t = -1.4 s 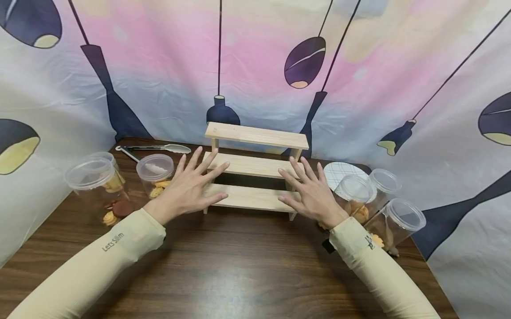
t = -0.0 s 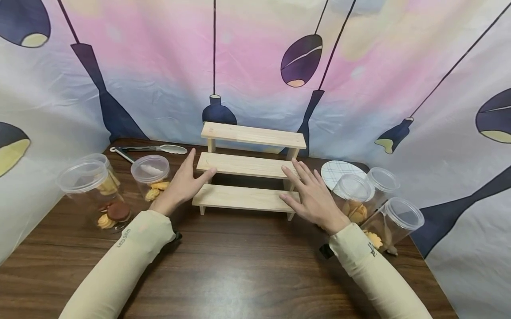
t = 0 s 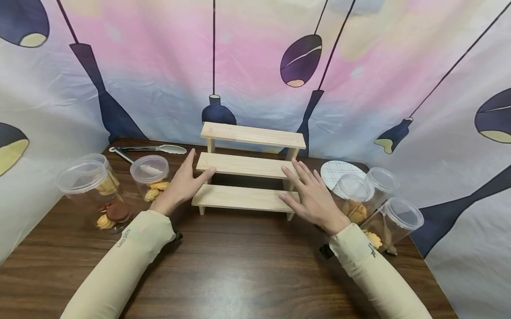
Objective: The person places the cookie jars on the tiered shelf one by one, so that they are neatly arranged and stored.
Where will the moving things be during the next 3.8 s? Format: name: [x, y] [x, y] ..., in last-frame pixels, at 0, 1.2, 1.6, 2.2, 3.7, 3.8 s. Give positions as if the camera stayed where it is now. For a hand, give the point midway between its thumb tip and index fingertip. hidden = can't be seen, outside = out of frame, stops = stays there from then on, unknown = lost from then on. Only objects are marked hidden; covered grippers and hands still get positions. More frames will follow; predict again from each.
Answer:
clear jar of golden flower-shaped cookies: [345, 201] [345, 201] [345, 201] [336, 203] [316, 137] [312, 130]
right hand: [276, 182] [330, 166] [334, 170] [334, 180] [313, 101] [309, 92]

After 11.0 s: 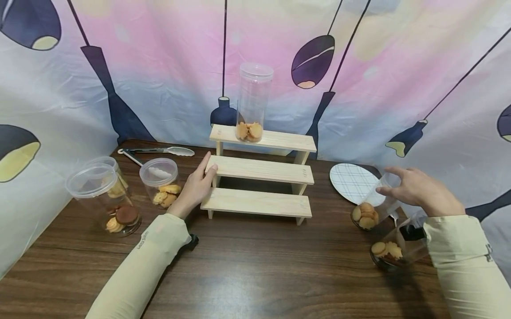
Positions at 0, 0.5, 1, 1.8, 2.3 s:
clear jar of round biscuits: [380, 200] [380, 201] [379, 187] [365, 139] [348, 119]
right hand: [376, 178] [376, 178] [375, 163] [362, 106] [344, 83]

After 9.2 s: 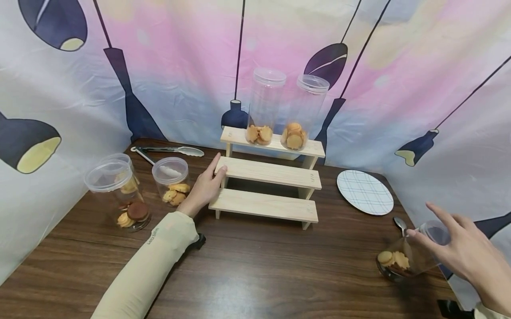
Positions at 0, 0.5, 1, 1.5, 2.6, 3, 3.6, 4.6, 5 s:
clear jar of mixed butter and chocolate cookies: [414, 251] [414, 251] [413, 250] [414, 249] [376, 200] [354, 173] [311, 148] [259, 147] [257, 146]
right hand: [418, 215] [419, 222] [419, 224] [419, 224] [375, 176] [350, 148] [302, 122] [246, 118] [243, 119]

